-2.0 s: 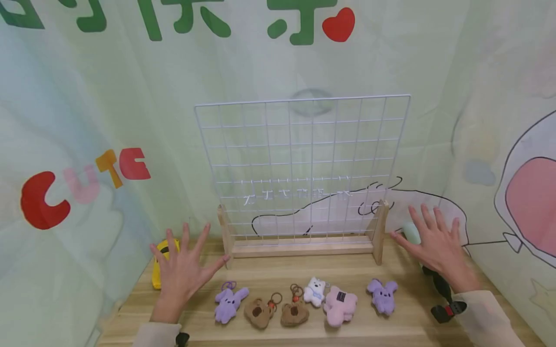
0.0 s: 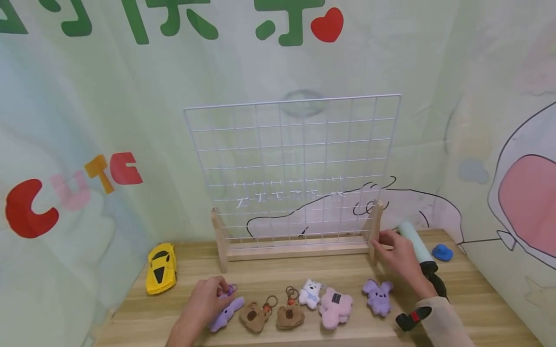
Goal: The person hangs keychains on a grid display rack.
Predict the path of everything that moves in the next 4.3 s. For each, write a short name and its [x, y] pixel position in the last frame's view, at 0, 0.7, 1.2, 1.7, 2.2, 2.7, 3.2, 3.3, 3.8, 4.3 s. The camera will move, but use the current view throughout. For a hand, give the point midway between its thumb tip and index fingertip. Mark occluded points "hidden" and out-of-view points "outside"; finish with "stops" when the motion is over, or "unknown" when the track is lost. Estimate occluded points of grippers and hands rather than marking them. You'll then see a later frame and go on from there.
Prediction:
purple bunny plush keychain: [225, 315] [225, 313] [226, 302] [229, 305] [236, 280] [239, 248] [245, 228] [245, 227] [247, 221] [247, 221]
left hand: [223, 293] [222, 286] [221, 279] [223, 277] [222, 262] [222, 232] [226, 215] [227, 213] stops

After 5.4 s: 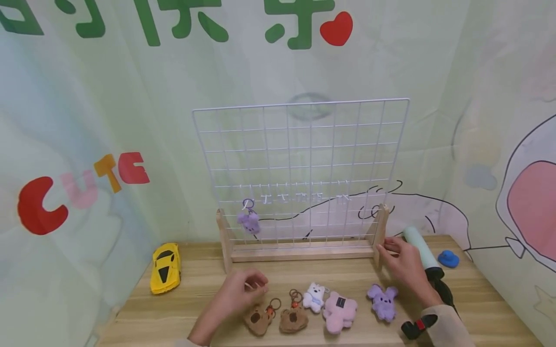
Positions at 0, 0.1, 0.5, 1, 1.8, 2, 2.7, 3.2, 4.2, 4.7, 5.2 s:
brown capybara plush keychain: [256, 320] [256, 320] [259, 323] [261, 318] [270, 292] [271, 289] [268, 275] [270, 245] [273, 226] [275, 225] [274, 221]
left hand: [258, 283] [260, 294] [261, 307] [263, 302] [262, 276] [262, 271] [258, 255] [255, 227] [258, 207] stops

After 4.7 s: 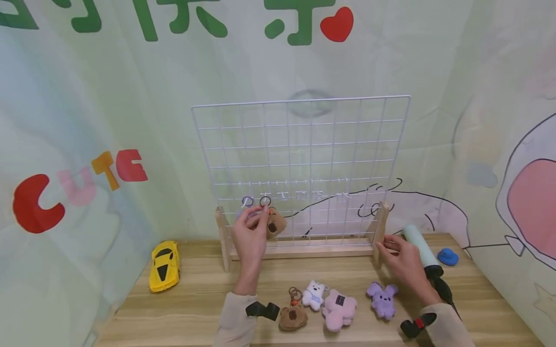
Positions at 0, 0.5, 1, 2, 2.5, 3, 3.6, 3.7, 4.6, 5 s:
brown capybara plush keychain: [293, 318] [293, 318] [293, 318] [293, 318] [293, 318] [293, 318] [291, 312] [291, 312] [290, 307] [291, 291]
left hand: [257, 206] [258, 204] [261, 203] [256, 209] [270, 228] [284, 280] [284, 290] [283, 289] [283, 281] [281, 268]

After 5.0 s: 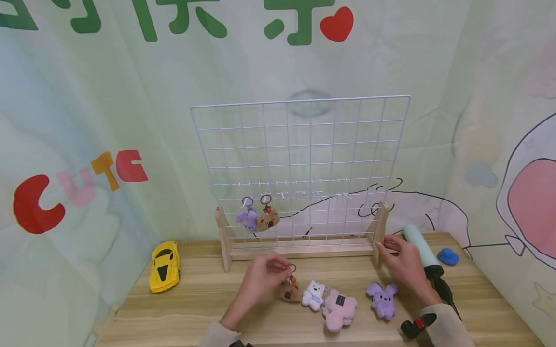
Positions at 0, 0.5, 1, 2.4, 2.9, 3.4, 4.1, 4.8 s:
brown capybara plush keychain: [291, 291] [287, 271] [293, 253] [287, 216] stops
left hand: [281, 268] [277, 251] [276, 232] [270, 200] [274, 211] [300, 248] [310, 279] [309, 287]

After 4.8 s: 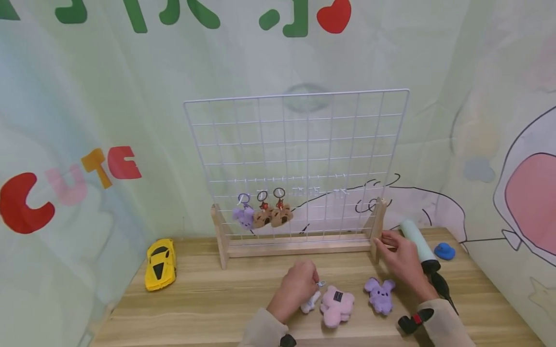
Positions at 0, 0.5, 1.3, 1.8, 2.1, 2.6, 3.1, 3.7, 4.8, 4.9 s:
white bear plush keychain: [311, 301] [310, 304] [319, 267] [313, 255] [313, 250] [308, 243] [305, 232] [302, 227] [307, 219] [307, 218]
left hand: [306, 284] [308, 286] [306, 251] [299, 238] [298, 235] [290, 226] [286, 217] [287, 208] [289, 199] [289, 199]

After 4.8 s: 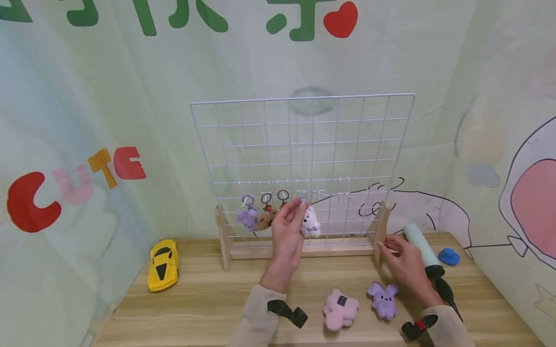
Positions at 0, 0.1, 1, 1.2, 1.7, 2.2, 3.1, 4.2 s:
white bear plush keychain: [310, 222] [310, 220] [310, 219] [309, 219] [302, 211] stops
left hand: [293, 202] [293, 201] [293, 199] [292, 200] [293, 209] [322, 257] [326, 297] [326, 300]

